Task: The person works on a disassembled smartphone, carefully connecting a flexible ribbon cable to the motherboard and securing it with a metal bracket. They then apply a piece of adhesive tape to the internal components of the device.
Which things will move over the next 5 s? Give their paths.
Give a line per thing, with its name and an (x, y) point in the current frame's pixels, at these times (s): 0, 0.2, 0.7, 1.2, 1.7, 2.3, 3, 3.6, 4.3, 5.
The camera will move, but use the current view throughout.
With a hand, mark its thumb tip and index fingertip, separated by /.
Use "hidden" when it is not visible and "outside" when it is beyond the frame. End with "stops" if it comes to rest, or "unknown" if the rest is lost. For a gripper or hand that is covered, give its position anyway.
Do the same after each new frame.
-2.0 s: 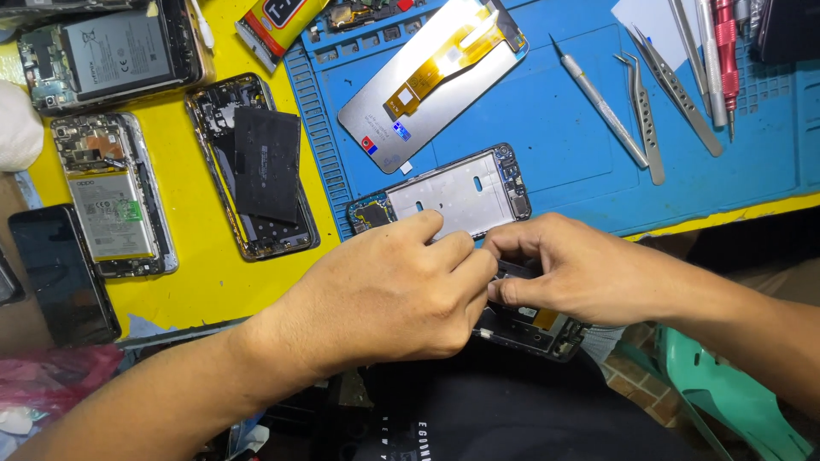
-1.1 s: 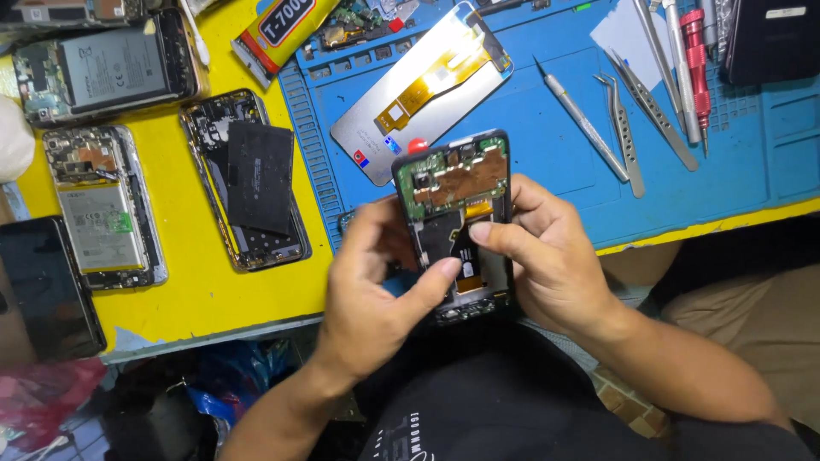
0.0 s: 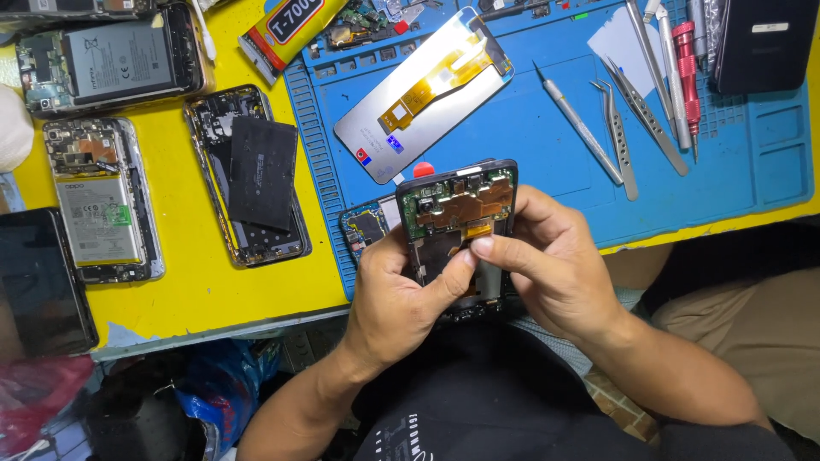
opened smartphone with green and copper motherboard: (457, 238) (459, 238) (453, 243) (436, 230) (452, 228) (458, 232) (457, 233) (456, 234) (452, 233) (457, 237)
curved metal tweezers: (618, 140) (618, 140) (618, 140) (610, 112) (561, 232) (534, 244) (534, 248) (532, 249) (533, 241) (545, 244)
left hand: (470, 257)/(465, 227) (473, 252)/(467, 225) (467, 253)/(465, 225) (456, 235)/(456, 217) (464, 240)/(457, 223) (470, 247)/(460, 226) (472, 249)/(463, 226) (470, 249)/(466, 224) (464, 235)/(467, 217) (469, 247)/(469, 226)
right hand: (479, 244)/(479, 221) (483, 245)/(477, 216) (484, 249)/(484, 234) (610, 137)/(620, 117) (536, 232)/(543, 211) (515, 252)/(516, 228) (515, 254)/(517, 230) (513, 256)/(520, 228) (524, 244)/(525, 224) (530, 243)/(539, 226)

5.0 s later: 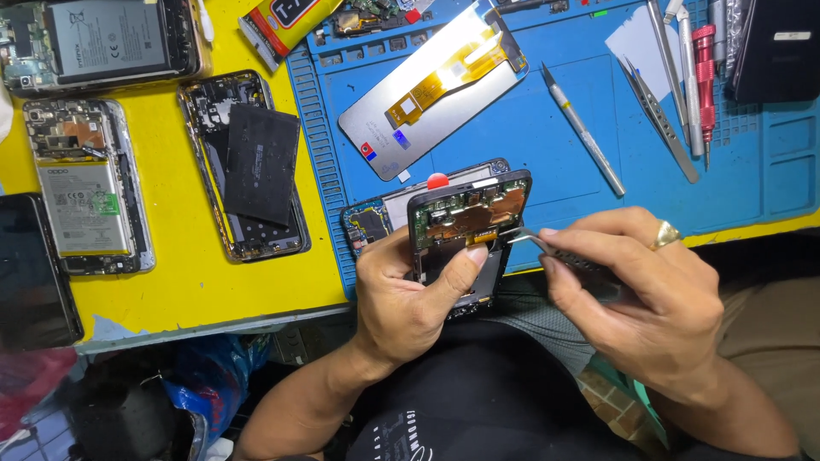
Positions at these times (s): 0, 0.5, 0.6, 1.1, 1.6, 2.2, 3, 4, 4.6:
curved metal tweezers: (561, 254) (542, 260) (541, 259) (541, 259) (546, 256) (628, 111) stops
left hand: (477, 251)/(478, 230) (477, 253)/(477, 231) (477, 252)/(478, 230) (475, 251)/(475, 230) (473, 246)/(475, 227) (465, 230)/(468, 210) (463, 233)/(469, 215) (480, 248)/(472, 212) (481, 253)/(475, 222)
right hand: (540, 249)/(551, 233) (521, 266)/(527, 240) (521, 266)/(526, 240) (522, 263)/(531, 241) (534, 259)/(538, 240) (616, 115)/(643, 81) (477, 236)/(478, 205) (482, 242)/(483, 216) (481, 244)/(477, 209)

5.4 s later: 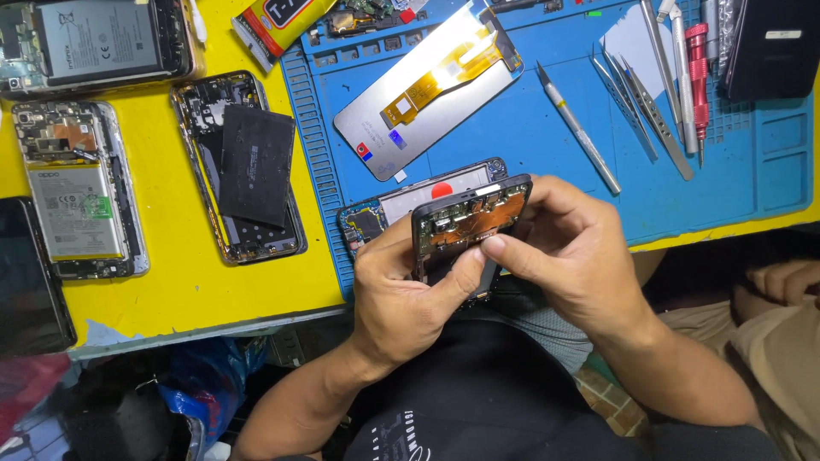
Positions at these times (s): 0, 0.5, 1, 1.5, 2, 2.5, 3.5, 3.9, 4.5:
opened smartphone with green and copper motherboard: (466, 238) (485, 234) (484, 228) (482, 228) (478, 228) (475, 234) (484, 246) (487, 245) (481, 253)
left hand: (479, 247)/(473, 217) (488, 245)/(487, 226) (485, 245)/(481, 247) (484, 246)/(476, 254) (483, 243)/(479, 235) (479, 247)/(479, 237) (495, 258)/(493, 229) (497, 261)/(495, 229) (496, 271)/(488, 233)
right hand: (487, 241)/(491, 212) (505, 234)/(510, 228) (498, 239)/(507, 235) (499, 236)/(502, 233) (501, 237)/(495, 227) (498, 241)/(493, 231) (502, 255)/(491, 217) (499, 254)/(497, 229) (493, 263)/(487, 248)

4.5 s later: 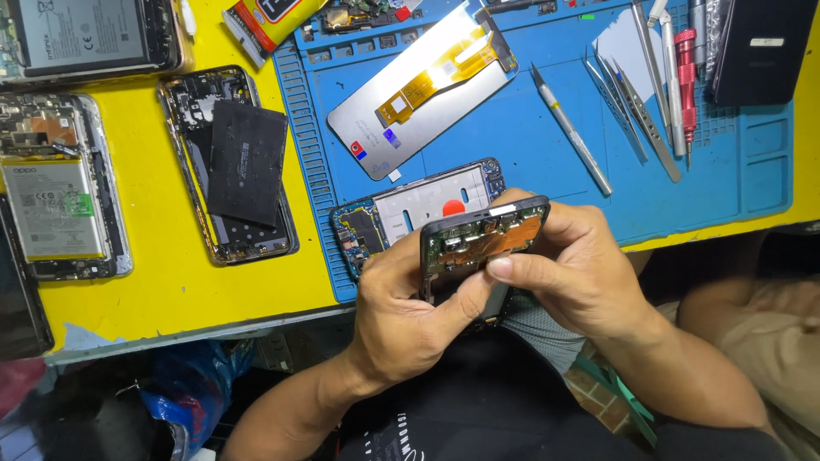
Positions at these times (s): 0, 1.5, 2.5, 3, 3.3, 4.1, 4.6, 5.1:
opened smartphone with green and copper motherboard: (479, 254) (484, 260) (490, 254) (488, 251) (480, 249) (454, 208) (421, 137) (426, 126)
left hand: (495, 272)/(486, 234) (494, 273)/(493, 261) (493, 267)/(492, 255) (491, 267)/(489, 253) (487, 264)/(483, 252) (467, 205)/(464, 176) (436, 119)/(440, 81) (438, 108)/(431, 94)
right hand: (491, 264)/(485, 249) (515, 274)/(499, 248) (508, 261)/(504, 245) (501, 254)/(499, 243) (497, 249)/(492, 231) (466, 198)/(451, 178) (469, 107)/(426, 80) (451, 100)/(429, 83)

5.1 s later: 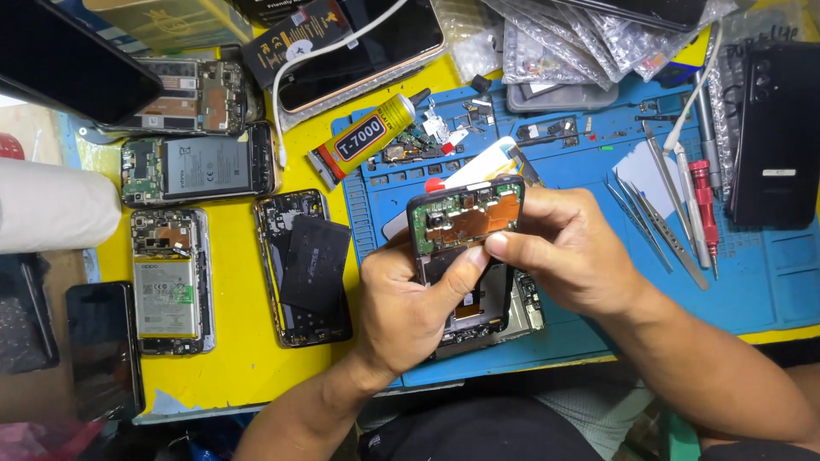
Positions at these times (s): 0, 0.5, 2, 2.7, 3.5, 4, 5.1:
left hand: (478, 253)/(472, 235) (462, 240)/(472, 230) (480, 249)/(467, 267) (478, 251)/(468, 266) (477, 254)/(477, 239) (482, 256)/(472, 265) (462, 242)/(449, 227)
right hand: (489, 244)/(471, 226) (471, 245)/(459, 218) (485, 240)/(468, 226) (492, 240)/(468, 225) (499, 248)/(470, 233) (485, 246)/(467, 228) (497, 239)/(516, 249)

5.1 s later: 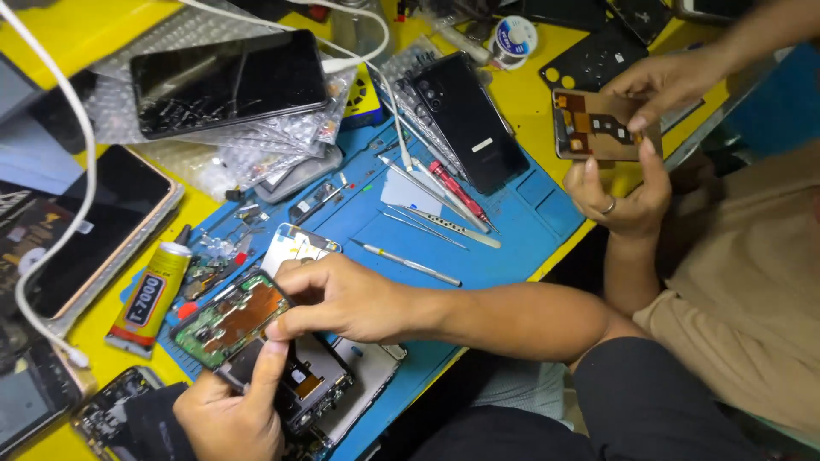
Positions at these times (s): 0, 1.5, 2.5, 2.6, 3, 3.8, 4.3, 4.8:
opened smartphone with green and copper motherboard: (263, 352) (306, 363) (275, 362) (274, 354) (274, 329) (273, 353) (277, 349) (294, 350)
left hand: (277, 337)/(263, 329) (315, 355)/(317, 352) (276, 359)/(275, 364) (269, 351)/(268, 356) (269, 352)/(281, 353) (281, 337)/(260, 317) (282, 333)/(281, 337) (305, 337)/(295, 323)
right hand: (273, 330)/(297, 327) (304, 348)/(299, 340) (304, 321)/(278, 320) (275, 320)/(258, 294) (296, 282)/(287, 272) (331, 222)/(313, 223) (380, 218)/(358, 218) (583, 197)/(585, 171)

